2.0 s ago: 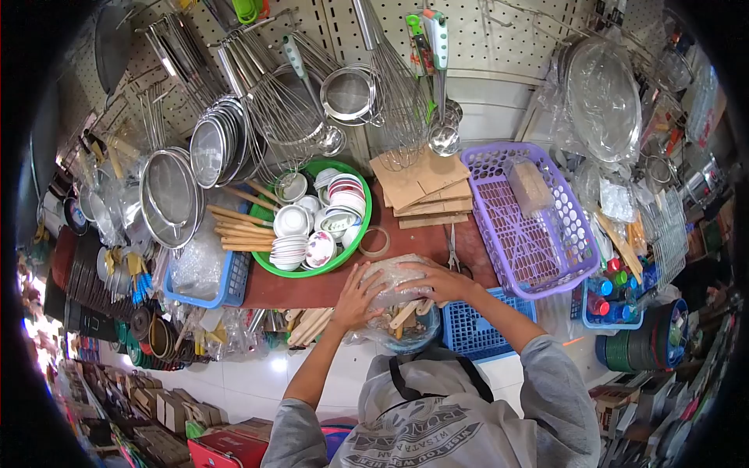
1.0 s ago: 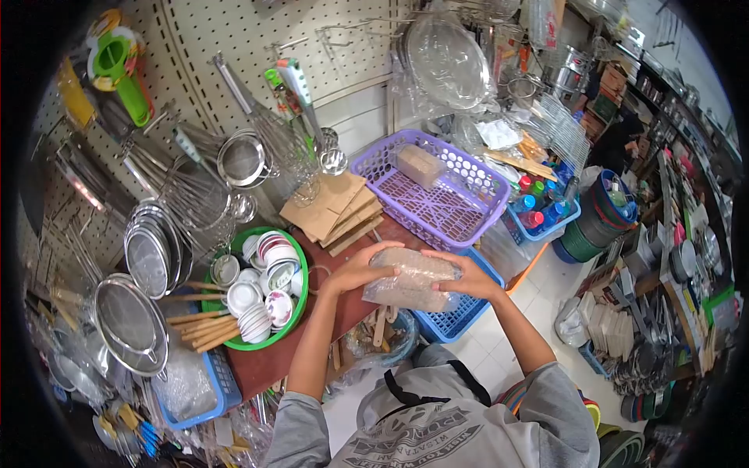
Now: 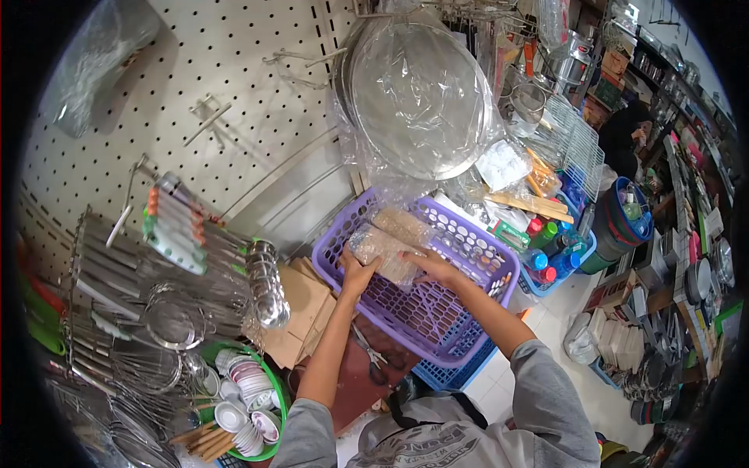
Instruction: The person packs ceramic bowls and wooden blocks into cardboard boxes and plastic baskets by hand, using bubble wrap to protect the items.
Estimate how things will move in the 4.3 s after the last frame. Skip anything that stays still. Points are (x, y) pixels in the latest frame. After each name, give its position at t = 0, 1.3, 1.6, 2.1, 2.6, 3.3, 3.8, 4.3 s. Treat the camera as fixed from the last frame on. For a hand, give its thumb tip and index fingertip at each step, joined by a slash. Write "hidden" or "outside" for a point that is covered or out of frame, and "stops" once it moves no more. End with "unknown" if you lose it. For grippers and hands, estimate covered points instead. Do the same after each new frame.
small brown folding cardboard box: (287, 314) (287, 314) (287, 314) (287, 314) (287, 314) (290, 315) (308, 339) (315, 363)
left hand: (381, 258)/(348, 239) (386, 262)/(357, 234) (396, 266)/(364, 235) (392, 265)/(363, 234) (391, 282)/(379, 257) (288, 368)/(272, 361) (285, 381)/(277, 370) (295, 405)/(271, 385)
right hand: (400, 256)/(404, 247) (397, 247)/(417, 243) (396, 245)/(416, 242) (395, 244)/(412, 239) (402, 276)/(408, 273) (320, 314)/(324, 290) (346, 350)/(338, 321) (324, 382)/(324, 348)

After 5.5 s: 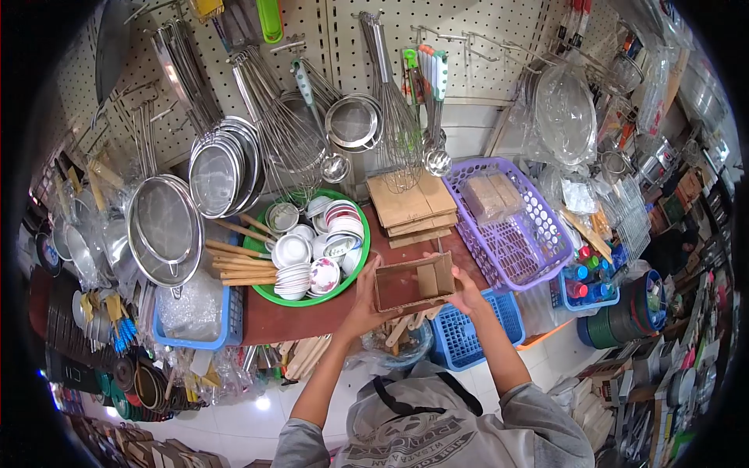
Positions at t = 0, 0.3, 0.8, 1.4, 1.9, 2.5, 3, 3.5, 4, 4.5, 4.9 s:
small brown folding cardboard box: (413, 283) (415, 273) (423, 267) (423, 269) (414, 277) (411, 290) (407, 274) (406, 267) (399, 270) (405, 269) (402, 262)
roll of clear tape: (369, 263) (369, 263) (369, 263) (369, 263) (369, 263) (369, 263) (369, 263) (369, 263) (371, 283) (385, 284) (395, 283)
left hand: (400, 311)/(377, 258) (411, 307)/(380, 257) (401, 270)/(392, 244) (426, 280)/(400, 253) (419, 284)/(393, 252) (419, 305)/(390, 261) (411, 285)/(389, 252) (390, 298)/(374, 280) (376, 294)/(372, 289) (393, 294)/(385, 284) (412, 300)/(403, 283)
right hand: (452, 267)/(431, 253) (456, 258)/(434, 243) (465, 255)/(444, 243) (454, 238)/(437, 242) (438, 267)/(433, 245) (437, 291)/(429, 256) (430, 274)/(426, 251) (430, 270)/(424, 248) (424, 275)/(418, 251) (432, 291)/(420, 260) (419, 297)/(413, 282)

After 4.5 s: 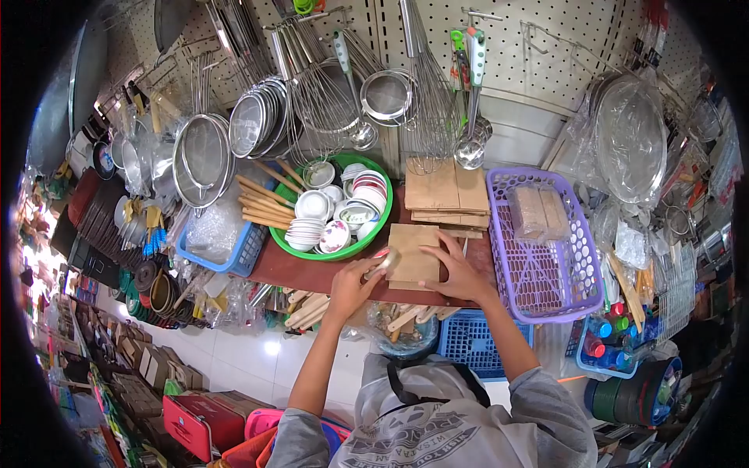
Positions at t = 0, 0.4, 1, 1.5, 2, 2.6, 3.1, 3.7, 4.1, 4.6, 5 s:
roll of clear tape: (383, 262) (383, 266) (400, 276) (398, 264) (391, 267) (342, 245) (318, 232) (311, 231) (309, 232) (306, 231) (302, 231)
left hand: (382, 273)/(379, 262) (390, 284)/(386, 264) (400, 280)/(400, 256) (405, 264)/(390, 244) (382, 256)/(385, 247) (344, 235)/(362, 234) (335, 224)/(351, 224) (342, 240)/(349, 223) (333, 236)/(347, 222) (333, 237)/(343, 220) (327, 233)/(341, 220)
right hand: (425, 286)/(423, 250) (401, 285)/(400, 268) (417, 278)/(408, 279) (414, 276)/(401, 273) (402, 279)/(402, 290) (367, 261)/(362, 269) (349, 252)/(354, 264) (352, 252)/(351, 263) (350, 255)/(347, 263) (343, 255)/(339, 261) (340, 254)/(342, 263)

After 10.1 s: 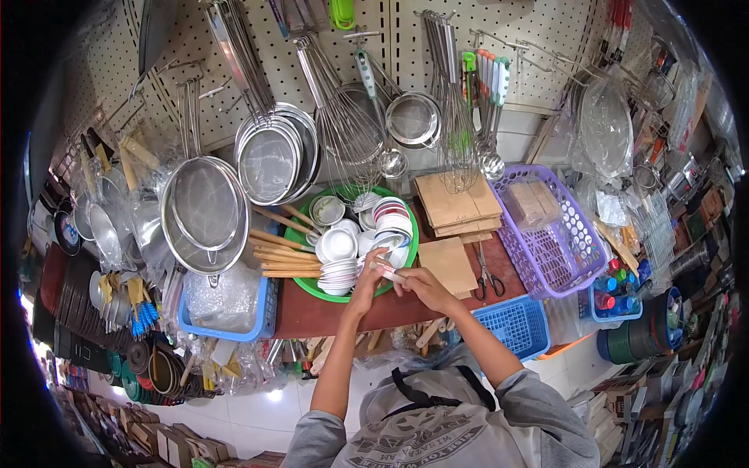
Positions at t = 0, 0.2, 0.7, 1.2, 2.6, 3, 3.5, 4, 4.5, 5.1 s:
left hand: (382, 266)/(388, 253) (384, 268)/(389, 253) (382, 269)/(392, 254) (377, 270)/(393, 256) (378, 267)/(390, 255) (381, 269)/(388, 252) (395, 277)/(392, 255) (388, 272)/(391, 255) (381, 270)/(391, 258) (379, 267)/(385, 263)

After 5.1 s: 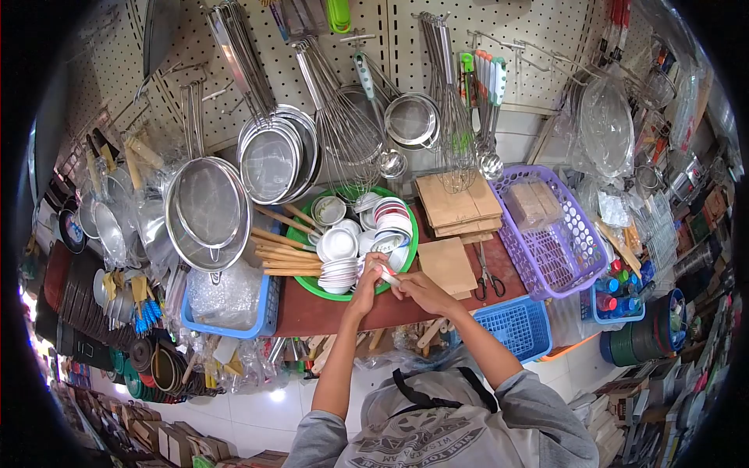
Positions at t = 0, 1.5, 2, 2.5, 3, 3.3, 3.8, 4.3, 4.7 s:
roll of clear tape: (387, 275) (391, 277) (393, 282) (406, 287) (440, 301) (457, 318) (468, 324) (460, 323) (451, 315)
left hand: (378, 266)/(385, 262) (380, 265)/(387, 265) (376, 261)/(393, 272) (385, 266)/(399, 275) (423, 287)/(421, 292) (454, 313)/(443, 308) (468, 326)/(471, 320) (460, 313)/(463, 312) (457, 309)/(445, 302)
right hand: (400, 284)/(401, 296) (400, 285)/(400, 296) (411, 292)/(405, 279) (426, 293)/(426, 290) (461, 300)/(462, 293) (468, 308)/(469, 300) (468, 308)/(467, 301) (459, 301)/(458, 293) (457, 295)/(456, 290)

